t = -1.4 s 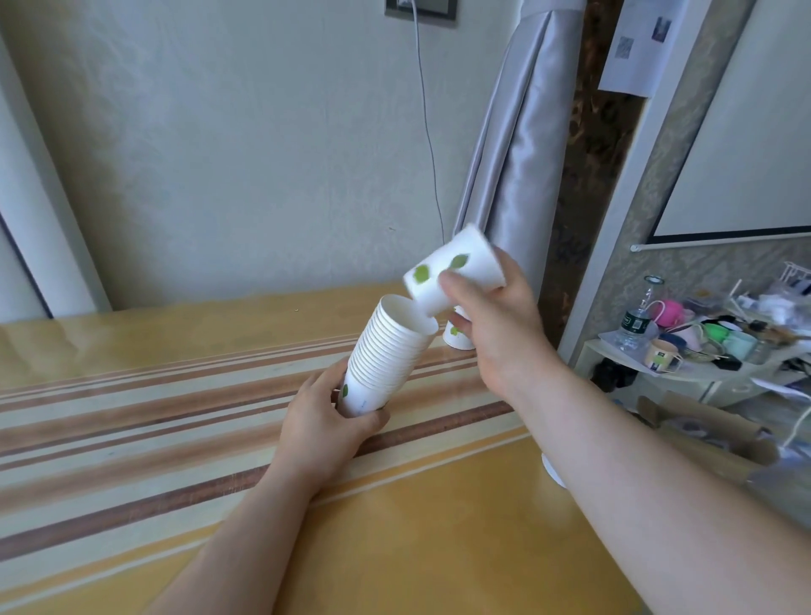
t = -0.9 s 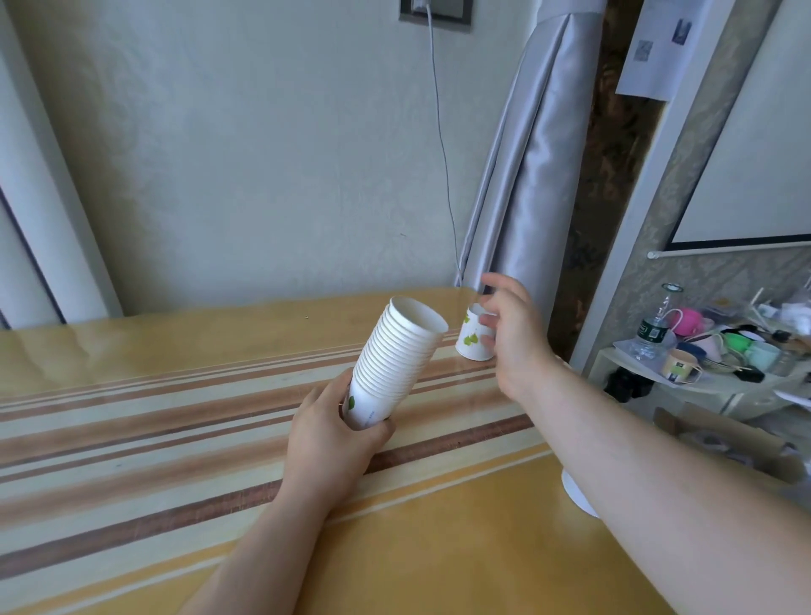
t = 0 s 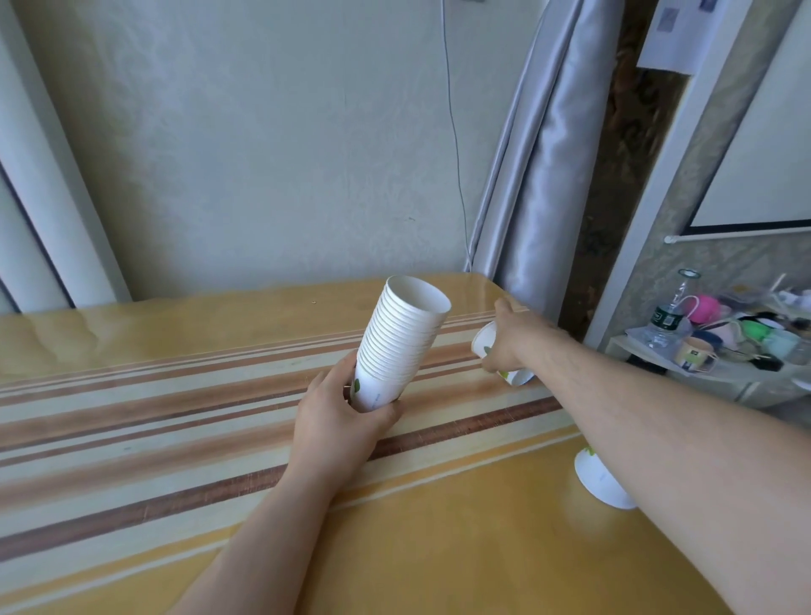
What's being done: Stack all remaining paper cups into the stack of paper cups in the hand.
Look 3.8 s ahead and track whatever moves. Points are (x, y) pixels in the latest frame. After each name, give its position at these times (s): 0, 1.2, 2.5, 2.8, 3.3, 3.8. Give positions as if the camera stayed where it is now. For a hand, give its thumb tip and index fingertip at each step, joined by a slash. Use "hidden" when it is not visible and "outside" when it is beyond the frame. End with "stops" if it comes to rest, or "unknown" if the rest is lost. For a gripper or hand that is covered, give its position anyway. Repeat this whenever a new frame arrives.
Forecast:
stack of white paper cups: (397, 345) (450, 375) (444, 378) (445, 375) (368, 330) (318, 332)
white paper cup with green leaves: (604, 478) (628, 478) (526, 306) hidden hidden hidden
left hand: (399, 406)/(381, 358) (441, 452)/(430, 404) (439, 456)/(429, 403) (440, 458)/(430, 411) (384, 411)/(370, 382) (345, 398)/(316, 393)
right hand: (489, 368)/(502, 304) (574, 456)/(571, 400) (482, 331)/(520, 264) (466, 387)/(511, 306) (347, 402)/(368, 351) (312, 397)/(327, 363)

